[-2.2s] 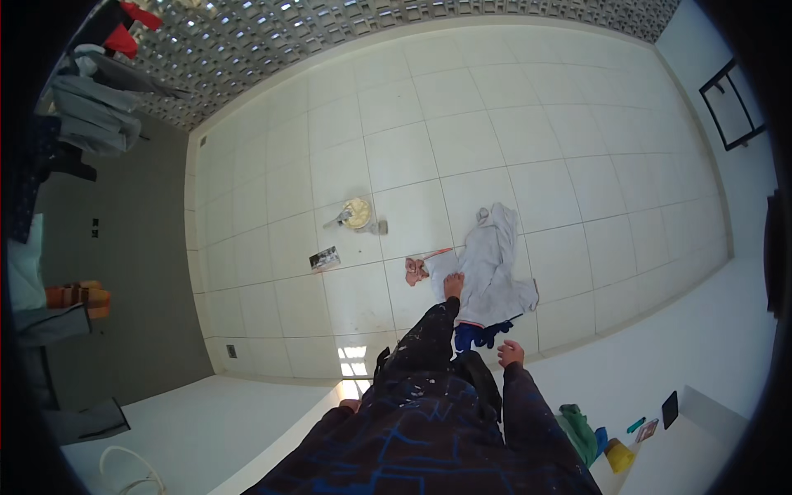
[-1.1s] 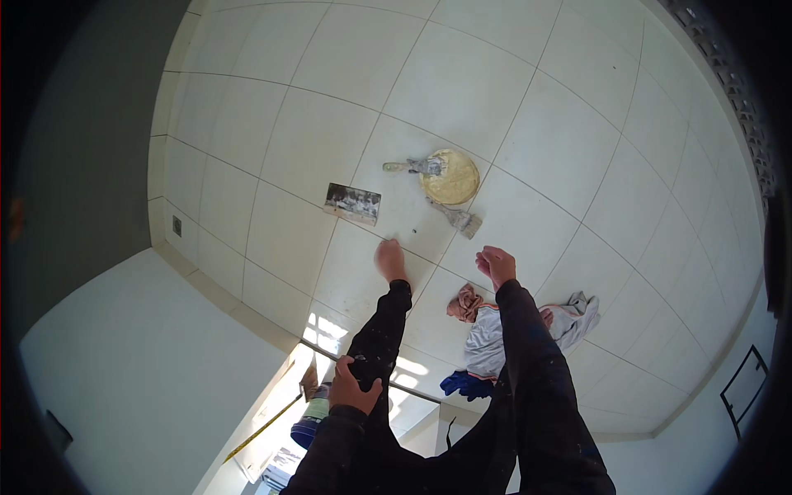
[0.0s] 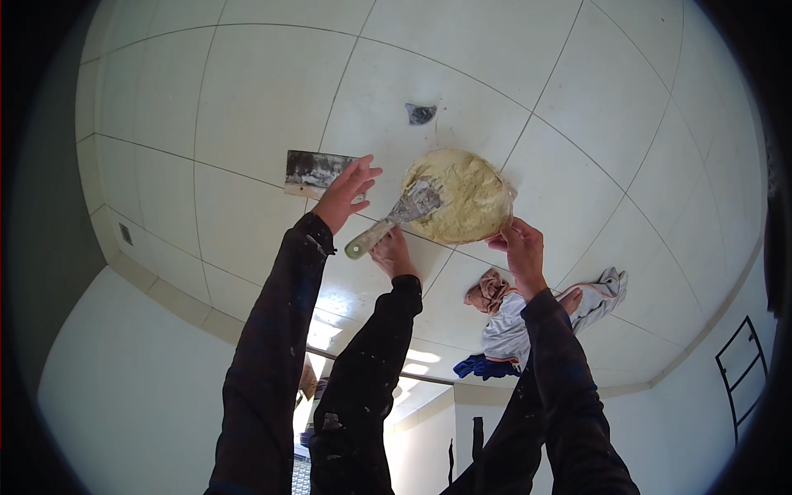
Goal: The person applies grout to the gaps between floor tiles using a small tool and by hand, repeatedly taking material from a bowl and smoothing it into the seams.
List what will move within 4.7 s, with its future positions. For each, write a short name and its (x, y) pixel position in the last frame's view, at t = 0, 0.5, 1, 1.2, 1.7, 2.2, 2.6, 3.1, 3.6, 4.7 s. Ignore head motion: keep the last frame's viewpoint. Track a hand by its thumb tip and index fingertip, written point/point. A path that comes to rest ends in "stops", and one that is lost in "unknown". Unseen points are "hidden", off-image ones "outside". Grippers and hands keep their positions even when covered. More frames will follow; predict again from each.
orange bowl of cream grout: (455, 196) (343, 206) (367, 348) outside hidden hidden hidden hidden hidden hidden
putty knife with green handle: (396, 217) (292, 256) (310, 400) outside hidden hidden hidden hidden hidden hidden
small dark grout spreader: (421, 114) (421, 114) (436, 213) (480, 360) hidden hidden hidden hidden hidden hidden
left hand: (360, 170)/(368, 167) (274, 197)/(314, 195) (231, 318)/(291, 291) (314, 450)/(386, 397) unknown
right hand: (503, 221)/(492, 219) (437, 156)/(438, 141) (430, 219)/(436, 218) (490, 359)/(479, 357) outside/(651, 489) (629, 441)/(627, 434) (603, 434)/(601, 431) (664, 414)/(663, 410) (699, 390)/(697, 386) unknown

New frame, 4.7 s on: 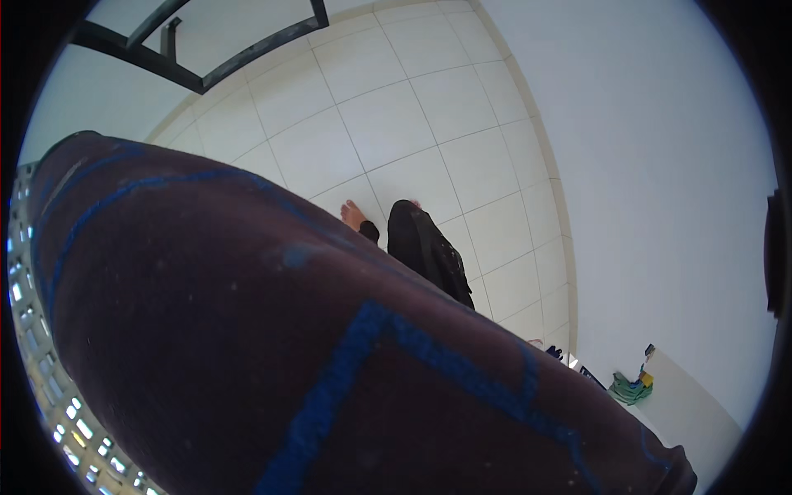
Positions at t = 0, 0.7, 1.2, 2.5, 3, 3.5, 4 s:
orange bowl of cream grout: hidden (235, 309) (142, 338) (103, 210) (132, 193) (128, 188) (123, 189)
putty knife with green handle: hidden (280, 351) (168, 376) (97, 238) (125, 217) (120, 213) (118, 211)
right hand: (113, 186)/(116, 177) (129, 191)/(131, 196) unknown

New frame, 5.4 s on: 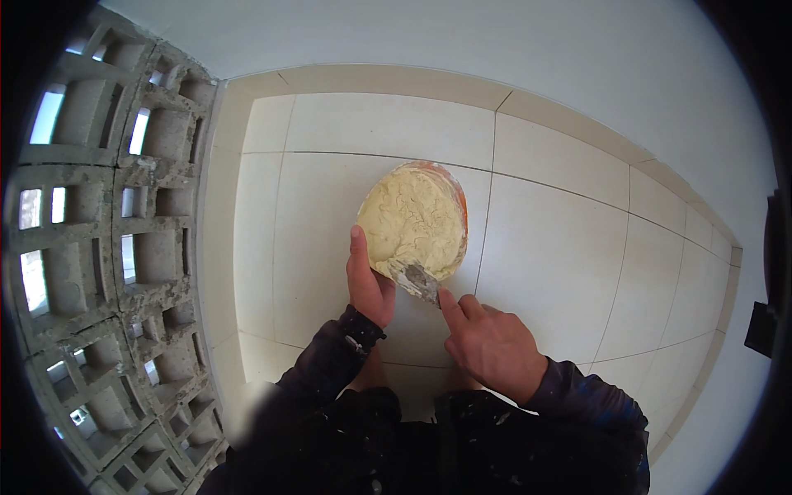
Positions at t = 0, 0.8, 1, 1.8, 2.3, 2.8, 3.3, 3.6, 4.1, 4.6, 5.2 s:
orange bowl of cream grout: (411, 223) (414, 224) (412, 223) (400, 218) (397, 228) (409, 218) (385, 218) (392, 219) (404, 221) (418, 232) (424, 229)
putty knife with green handle: (424, 285) (444, 278) (459, 249) (450, 267) (473, 275) (415, 271) (470, 277) (507, 255) (462, 301) (436, 264) (443, 249)
left hand: (351, 229)/(383, 211) (336, 221)/(378, 203) unknown
right hand: (456, 337)/(453, 293) (494, 322)/(476, 283) (502, 307)/(485, 259) (486, 322)/(476, 283) (499, 306)/(502, 307) (464, 330)/(443, 281) (510, 305)/(493, 301) (538, 272)/(527, 283) (471, 317)/(469, 335) (496, 311)/(464, 270) (497, 301)/(466, 261)

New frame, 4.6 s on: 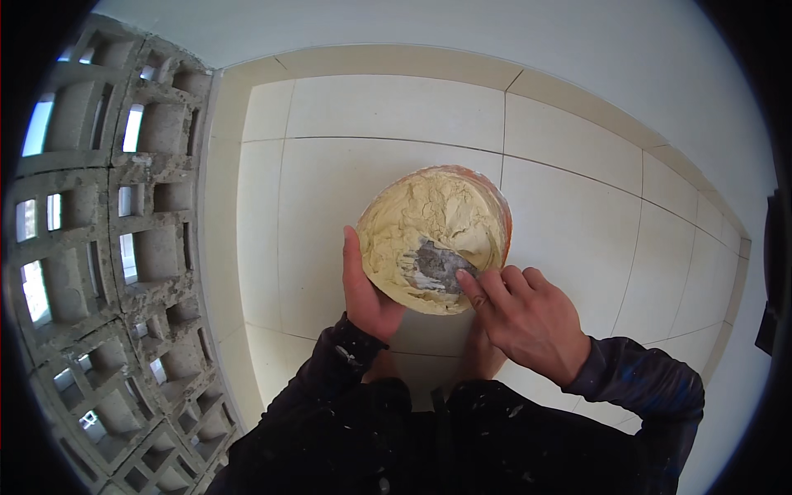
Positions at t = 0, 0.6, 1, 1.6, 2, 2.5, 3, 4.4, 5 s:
orange bowl of cream grout: (433, 239) (438, 237) (430, 237) (418, 236) (410, 234) (404, 231) (399, 217) hidden (368, 219)
putty knife with green handle: (448, 269) (454, 257) (484, 256) (493, 251) (497, 241) (485, 252) (425, 299) hidden (402, 290)
right hand: (498, 310)/(472, 275) (499, 302)/(473, 268) (536, 304)/(502, 267) (548, 282)/(513, 256) (561, 282)/(529, 246) (535, 318)/(511, 269) (486, 286)/(488, 277) (525, 247)/(518, 239) (554, 249)/(553, 235)

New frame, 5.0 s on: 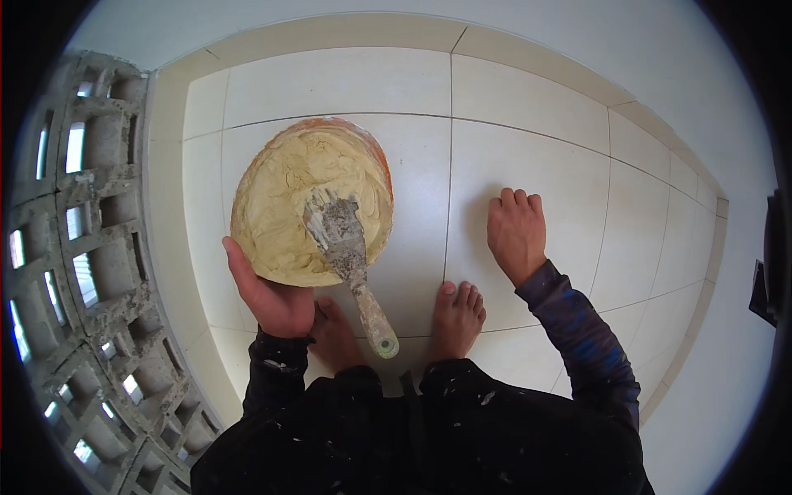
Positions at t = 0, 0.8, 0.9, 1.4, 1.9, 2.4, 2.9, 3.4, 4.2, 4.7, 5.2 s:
orange bowl of cream grout: (312, 202) (325, 198) (327, 198) (335, 188) (344, 192) (358, 208) (361, 211) (345, 221) (341, 192) (320, 188) (285, 160)
putty knife with green handle: (351, 266) (367, 260) (369, 259) (403, 205) (403, 223) (368, 247) (380, 189) (410, 203) (368, 248) (433, 267) (412, 294)
right hand: (504, 213)/(501, 200) (500, 229)/(501, 235) (480, 246)/(491, 232) (439, 268)/(435, 225) (448, 268)/(436, 240) (422, 284)/(410, 256) (428, 238)/(424, 219) (461, 237)/(440, 219) (428, 311)/(398, 255) (476, 312)/(445, 286) (447, 320)/(425, 328)

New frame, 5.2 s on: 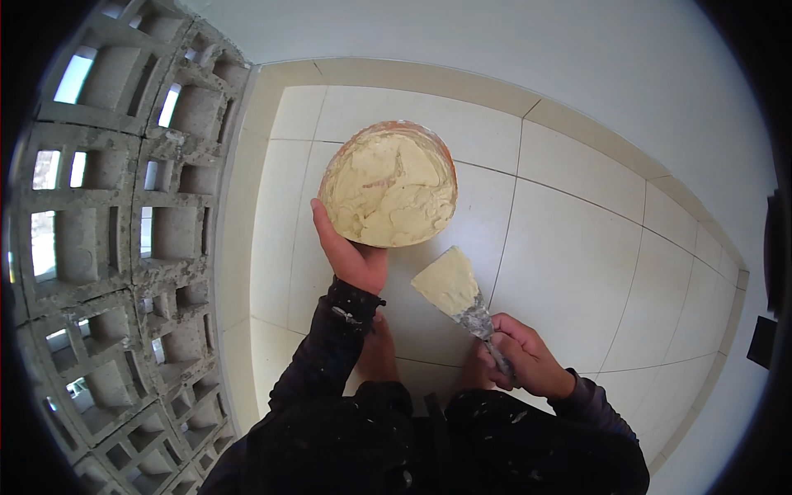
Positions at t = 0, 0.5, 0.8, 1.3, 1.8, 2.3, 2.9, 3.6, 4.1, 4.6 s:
orange bowl of cream grout: (387, 184) (394, 186) (402, 185) (399, 184) (396, 183) (370, 159) (411, 170) (388, 163) (410, 176) (423, 189)
putty knife with green handle: (470, 312) (459, 268) (532, 256) (524, 267) (464, 242) (525, 272) (481, 270) (525, 250) (504, 274) (487, 281)
right hand: (494, 337)/(475, 342) (495, 328)/(474, 286) (553, 300)/(535, 292) (558, 292)/(534, 297) (495, 304)/(481, 259) (546, 306)/(528, 278) (499, 296)/(478, 295) (551, 294)/(533, 274) (532, 313)/(516, 303) (511, 331)/(496, 311)

